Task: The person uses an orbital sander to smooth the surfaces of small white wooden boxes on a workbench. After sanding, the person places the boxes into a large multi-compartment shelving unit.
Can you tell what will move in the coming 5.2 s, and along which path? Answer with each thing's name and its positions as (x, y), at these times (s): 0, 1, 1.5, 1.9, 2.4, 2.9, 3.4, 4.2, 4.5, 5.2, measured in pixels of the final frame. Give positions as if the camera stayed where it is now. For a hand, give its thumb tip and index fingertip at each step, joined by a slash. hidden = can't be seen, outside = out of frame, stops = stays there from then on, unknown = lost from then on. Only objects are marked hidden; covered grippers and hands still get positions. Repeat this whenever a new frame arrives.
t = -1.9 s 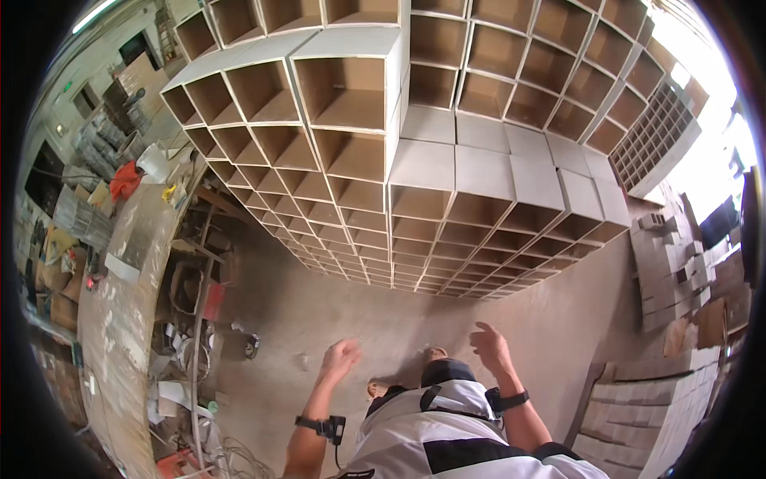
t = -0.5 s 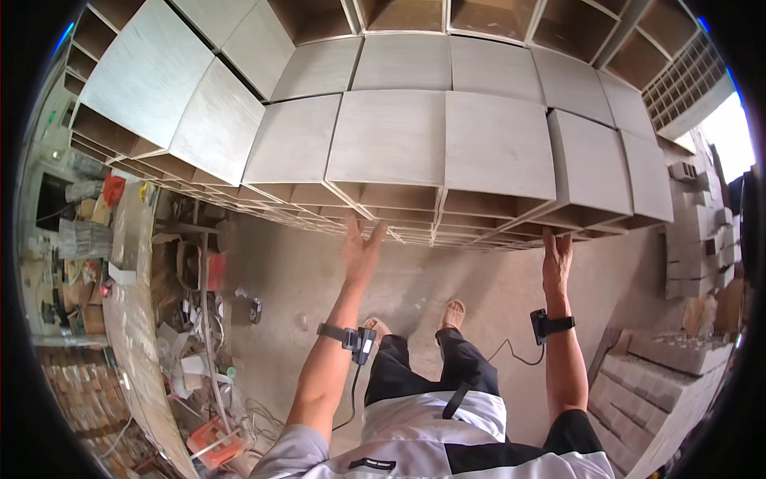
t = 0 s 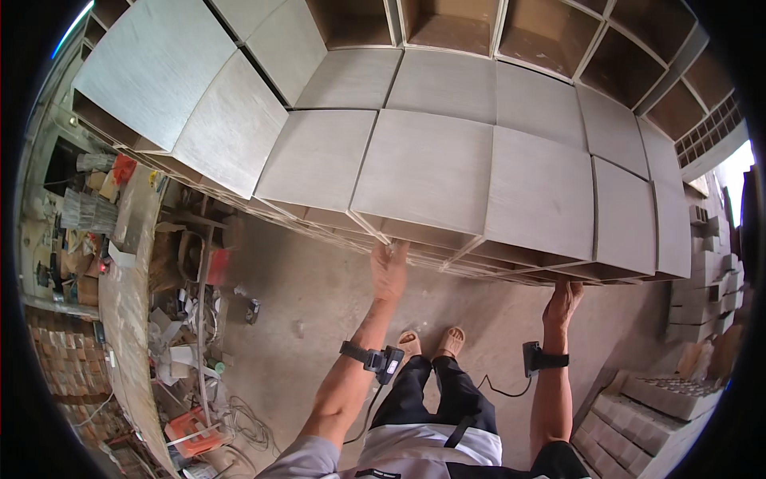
bunch of white wooden boxes: (527, 228) (532, 234) (543, 235) (531, 228) (533, 233) (532, 236) (531, 232) (536, 307) (604, 377) hidden
left hand: (407, 237)/(402, 232) (401, 244)/(400, 250) (415, 247)/(416, 248) (401, 259)/(393, 244) (266, 165)/(261, 121) (401, 267)/(369, 241) (400, 238)/(404, 242) (412, 307)/(405, 290) (477, 345)/(476, 326) (688, 323)/(680, 315)
right hand: (565, 268)/(559, 266) (565, 274)/(565, 269) (574, 274)/(573, 263) (571, 271)/(569, 262) (569, 270)/(563, 271) (571, 269)/(566, 265) (566, 272)/(564, 267) (575, 354)/(577, 337) (601, 411)/(608, 401) (682, 415)/(685, 411)

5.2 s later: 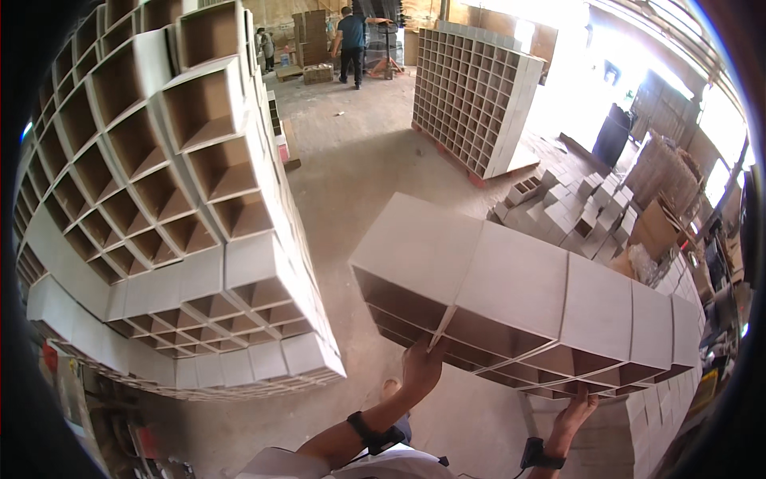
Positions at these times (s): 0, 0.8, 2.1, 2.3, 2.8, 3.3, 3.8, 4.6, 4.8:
bunch of white wooden boxes: (545, 329) (450, 115) (225, 96) (193, 108) (138, 131) (104, 155) (94, 176) (97, 192) (96, 194)
left hand: (444, 338)/(438, 334) (401, 132)/(397, 133) (220, 111)/(224, 117) (189, 122)/(191, 127) (137, 143)/(141, 148) (103, 164)/(104, 166) (91, 188)/(92, 194) (95, 208)/(96, 214) (96, 206)/(97, 213)
right hand: (582, 382)/(585, 375) (501, 149)/(503, 148) (253, 87)/(252, 88) (216, 96)/(215, 98) (158, 119)/(157, 122) (120, 144)/(120, 145) (106, 164)/(106, 166) (109, 176)/(109, 178) (111, 179)/(112, 179)

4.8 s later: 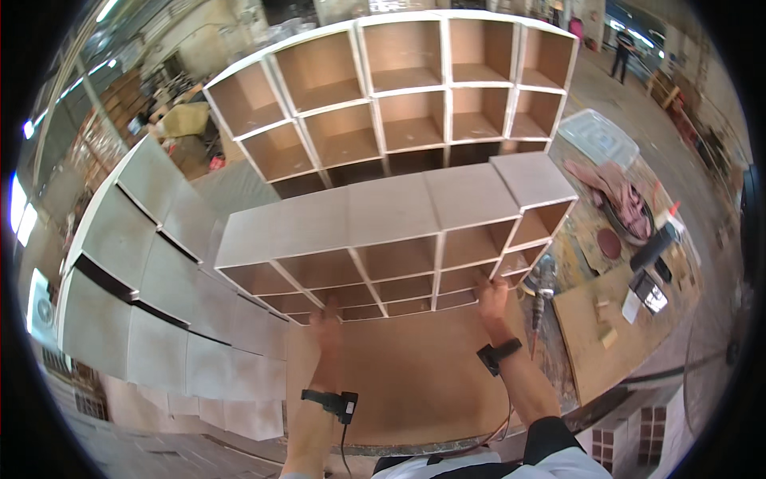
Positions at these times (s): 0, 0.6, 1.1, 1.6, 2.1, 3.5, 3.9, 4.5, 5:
left hand: (332, 299)/(326, 305) (335, 285)/(335, 286) (335, 369)/(320, 352) outside unknown
right hand: (478, 274)/(476, 279) (478, 263)/(477, 259) (488, 309)/(495, 288) outside unknown

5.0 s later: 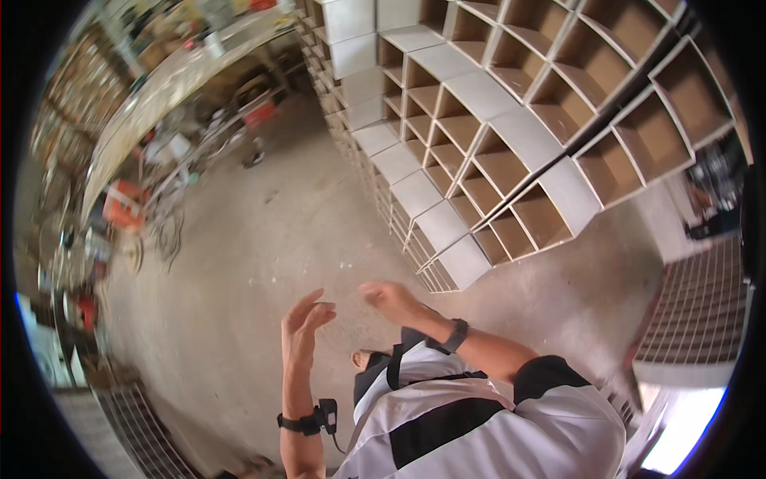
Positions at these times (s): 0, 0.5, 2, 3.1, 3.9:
bunch of white wooden boxes: (473, 144) (473, 144) (476, 154) (474, 145) (477, 162)
left hand: (323, 306)/(323, 294) (363, 209)/(358, 184) (407, 135)/(411, 133) (411, 139)/(406, 145) (420, 147)/(421, 150)
right hand: (365, 296)/(360, 289) (470, 242)/(491, 244) (490, 237)/(492, 233) (499, 248)/(507, 247) (500, 260)/(504, 259)

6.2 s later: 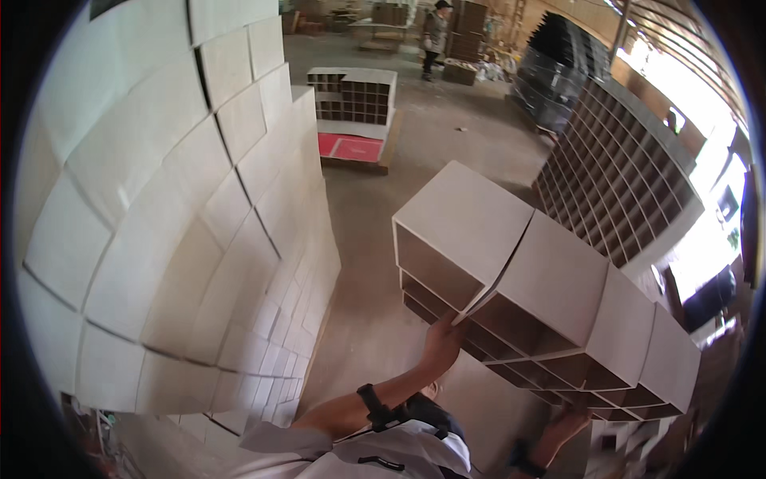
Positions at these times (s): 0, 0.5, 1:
bunch of white wooden boxes: (545, 317) (447, 140) (349, 89)
left hand: (465, 321)/(464, 308) (395, 153)/(394, 155) (322, 106)/(326, 117)
right hand: (570, 404)/(584, 392) (511, 179)/(515, 174) (402, 98)/(403, 91)

